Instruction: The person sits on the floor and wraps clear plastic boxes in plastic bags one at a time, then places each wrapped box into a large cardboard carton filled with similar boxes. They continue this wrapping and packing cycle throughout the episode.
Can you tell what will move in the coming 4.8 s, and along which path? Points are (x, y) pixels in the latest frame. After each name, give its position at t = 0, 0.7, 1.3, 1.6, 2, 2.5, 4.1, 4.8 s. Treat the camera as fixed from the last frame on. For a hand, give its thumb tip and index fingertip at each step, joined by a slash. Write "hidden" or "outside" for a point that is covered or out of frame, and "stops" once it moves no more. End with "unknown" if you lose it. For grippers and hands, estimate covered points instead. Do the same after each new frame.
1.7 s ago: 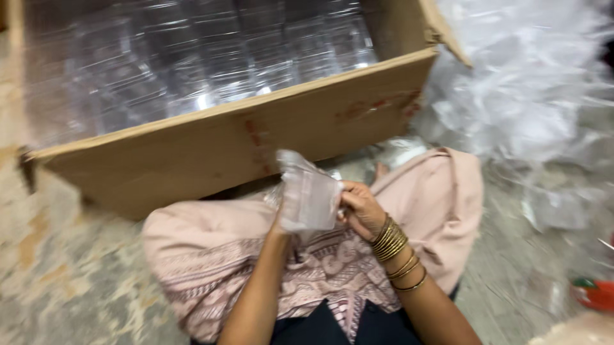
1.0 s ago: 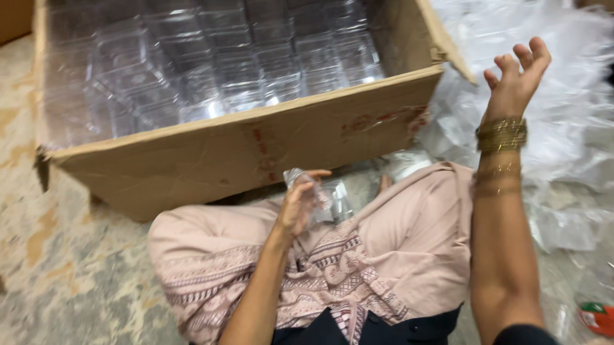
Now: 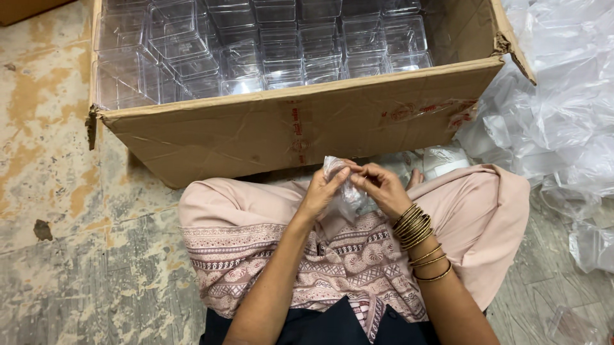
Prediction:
crumpled clear plastic bag: (343, 184) (354, 210) (354, 194) (343, 192) (341, 198) (334, 199) (598, 87) hidden
left hand: (347, 171)/(354, 167) (348, 191)/(349, 190) (343, 175)/(339, 173) (337, 167)/(334, 166) (343, 163)/(344, 169) (329, 158)/(332, 163) (331, 163)/(332, 162) (333, 154)/(337, 157)
right hand: (357, 178)/(354, 173) (386, 196)/(384, 176) (375, 189)/(375, 176) (369, 182)/(367, 168) (368, 178)/(361, 167) (358, 181)/(353, 163) outside (312, 6)/outside

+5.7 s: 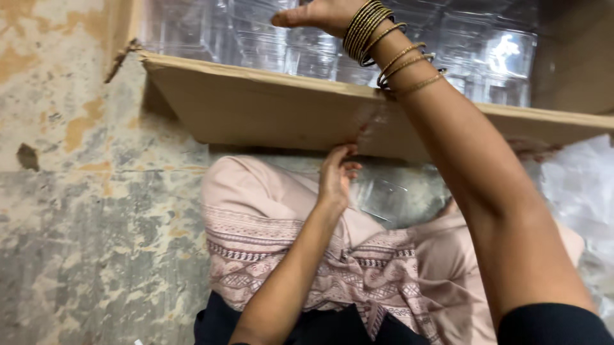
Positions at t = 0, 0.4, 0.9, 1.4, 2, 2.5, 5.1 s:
clear plastic box: (269, 29) (421, 175) (401, 202) (393, 202) stops
clear plastic box: (178, 29) (178, 29) (178, 29) (178, 29) (192, 24) (409, 102) (433, 200)
left hand: (345, 147)/(351, 143) (341, 149)/(358, 148) (369, 156)/(393, 165) (355, 144)/(386, 157) (353, 139)/(380, 152) (354, 140)/(376, 150) unknown
right hand: (276, 27)/(298, 17) (426, 217)/(422, 136) (416, 232)/(423, 170) (234, 61)/(238, 8) (218, 61)/outside (408, 167)/(422, 80) unknown

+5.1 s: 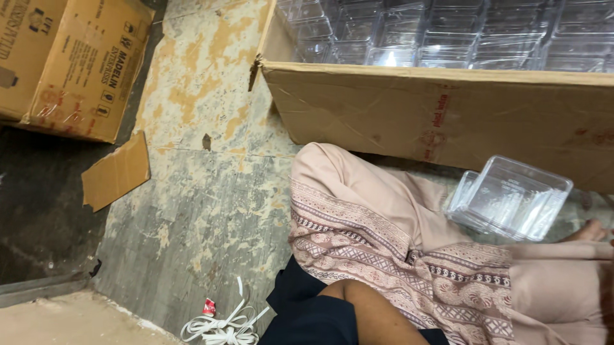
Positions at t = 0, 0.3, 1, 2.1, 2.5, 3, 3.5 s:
clear plastic box: (518, 197) (518, 197) (518, 197) (559, 190) (597, 186) (611, 193) (602, 195)

